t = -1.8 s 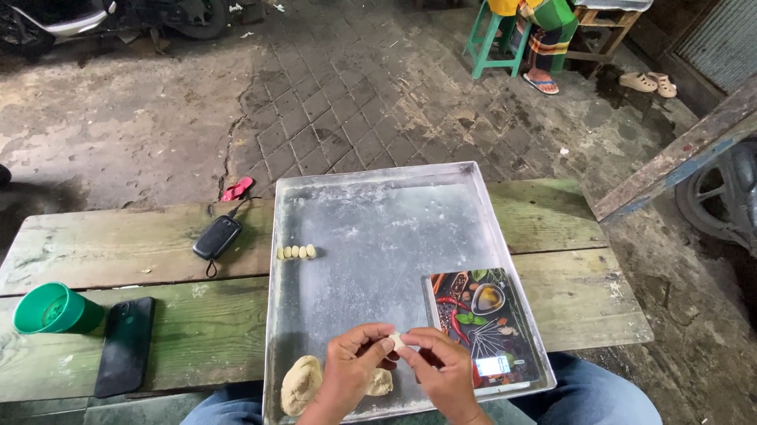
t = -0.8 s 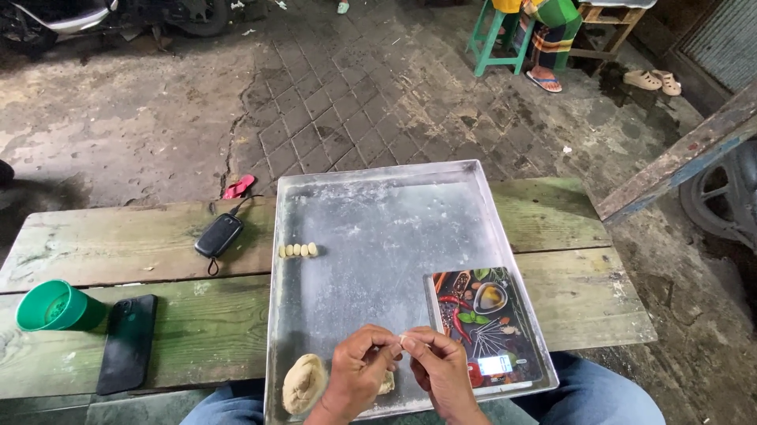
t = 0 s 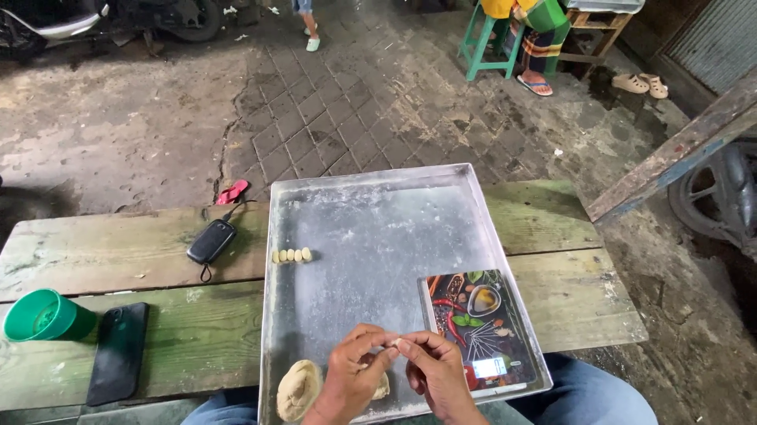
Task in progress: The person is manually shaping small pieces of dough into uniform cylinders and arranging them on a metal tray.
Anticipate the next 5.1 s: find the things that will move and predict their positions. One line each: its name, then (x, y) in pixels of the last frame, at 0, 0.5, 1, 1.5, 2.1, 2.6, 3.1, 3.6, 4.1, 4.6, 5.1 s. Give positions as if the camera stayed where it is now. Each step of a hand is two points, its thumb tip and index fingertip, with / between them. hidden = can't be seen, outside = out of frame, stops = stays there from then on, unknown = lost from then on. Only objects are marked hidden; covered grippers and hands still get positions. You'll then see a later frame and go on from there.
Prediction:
left hand: (395, 350)/(399, 341) (387, 346)/(392, 328) (389, 349)/(393, 332) (386, 346)/(397, 341) (384, 346)/(397, 341) (384, 349)/(389, 329) (385, 343)/(401, 339) (387, 345)/(390, 327) (381, 344)/(400, 337) (382, 342)/(395, 336) (384, 344)/(392, 323)

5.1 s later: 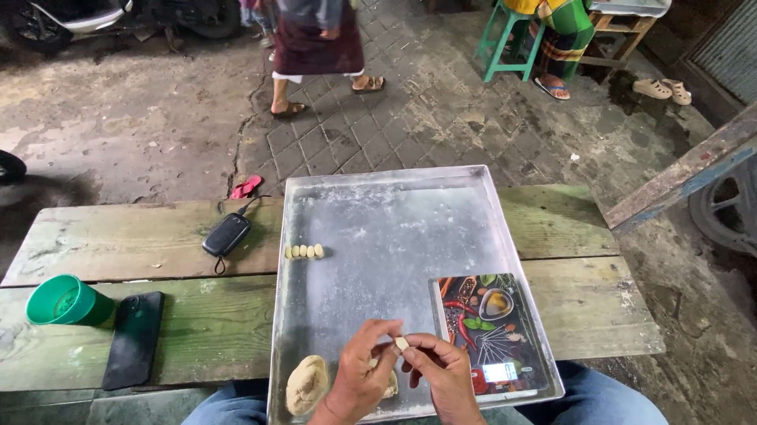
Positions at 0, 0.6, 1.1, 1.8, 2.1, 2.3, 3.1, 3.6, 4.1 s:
left hand: (394, 345)/(403, 324) (393, 347)/(405, 327) (388, 342)/(405, 338) (392, 345)/(406, 332) (392, 345)/(405, 331) (393, 344)/(407, 339) (395, 343)/(403, 338) stops

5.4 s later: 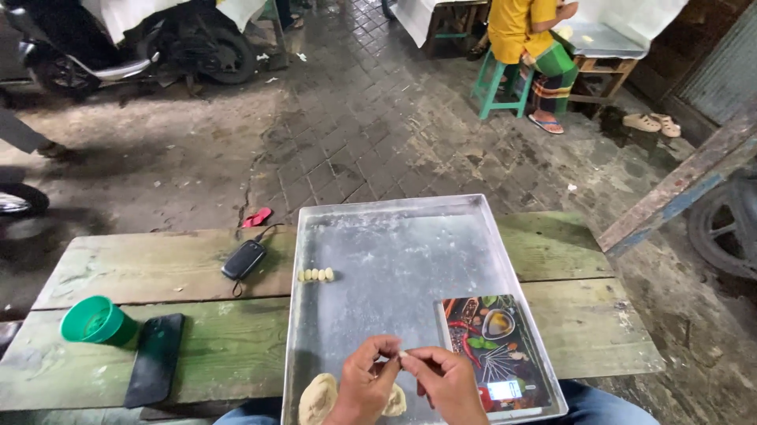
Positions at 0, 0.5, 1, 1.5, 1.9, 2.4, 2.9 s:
left hand: (397, 359)/(398, 345) (405, 361)/(403, 350) (411, 388)/(416, 381) (421, 412)/(427, 407) (421, 397)/(422, 392) (386, 346)/(389, 307) (411, 374)/(416, 321)
right hand: (404, 360)/(402, 361) (415, 360)/(411, 359) (422, 371)/(416, 378) (423, 395)/(426, 399) (425, 382)/(418, 389) (399, 413)/(387, 395) (381, 396)/(424, 376)

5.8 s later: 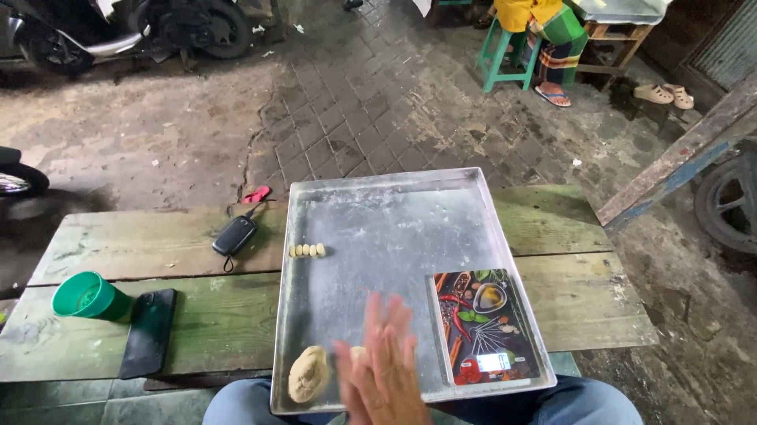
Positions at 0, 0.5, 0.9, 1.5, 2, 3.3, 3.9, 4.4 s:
left hand: (337, 344)/(371, 294) (377, 424)/(342, 374) (329, 358)/(381, 310) (337, 351)/(388, 310) (353, 351)/(407, 311) (352, 352)/(396, 309) (364, 353)/(408, 322) (348, 349)/(406, 312)
right hand: (318, 340)/(366, 281) (380, 423)/(378, 323) outside/(365, 349) outside/(362, 353) outside/(400, 332) outside/(377, 359) outside/(379, 351) outside/(384, 343)

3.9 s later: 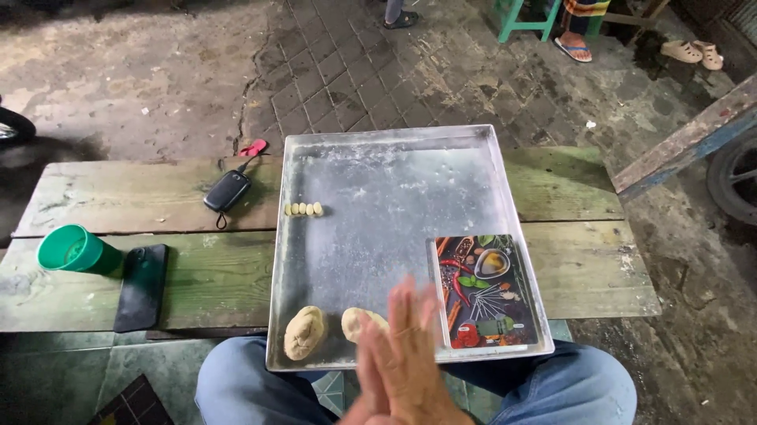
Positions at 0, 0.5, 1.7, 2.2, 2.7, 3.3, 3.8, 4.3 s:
left hand: (361, 320)/(408, 290) (344, 317)/(406, 280) (323, 301)/(378, 269) (362, 349)/(381, 328) (322, 307)/(378, 270) (329, 302)/(382, 266) (327, 295)/(383, 261) (343, 316)/(400, 294)
right hand: (374, 422)/(376, 322) (377, 412)/(383, 313) (353, 421)/(358, 323) (358, 379)/(366, 317) outside/(349, 328) (359, 407)/(362, 313) (357, 418)/(360, 321) (354, 410)/(362, 322)

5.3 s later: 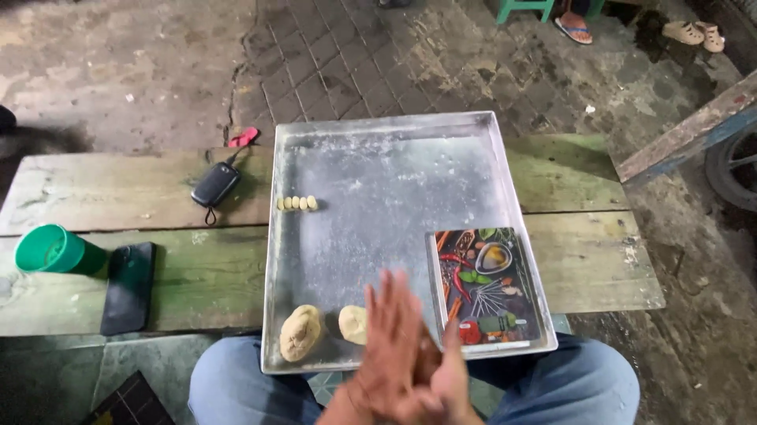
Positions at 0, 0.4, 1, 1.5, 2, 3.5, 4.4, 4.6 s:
small pale dough piece: hidden hidden hidden hidden hidden (322, 209) (308, 198) (308, 198)
left hand: (422, 388)/(406, 289) (425, 384)/(411, 289) (429, 404)/(428, 301) (392, 325)/(366, 250) (400, 322)/(373, 263) (242, 230)/(255, 207) (250, 231)/(248, 210) (294, 242)/(286, 221)
right hand: (448, 318)/(400, 294) (456, 312)/(409, 276) (454, 331)/(419, 284) (442, 336)/(416, 273) (436, 301)/(418, 253) (326, 214)/(330, 211) (374, 240)/(375, 236) (385, 268)/(382, 263)

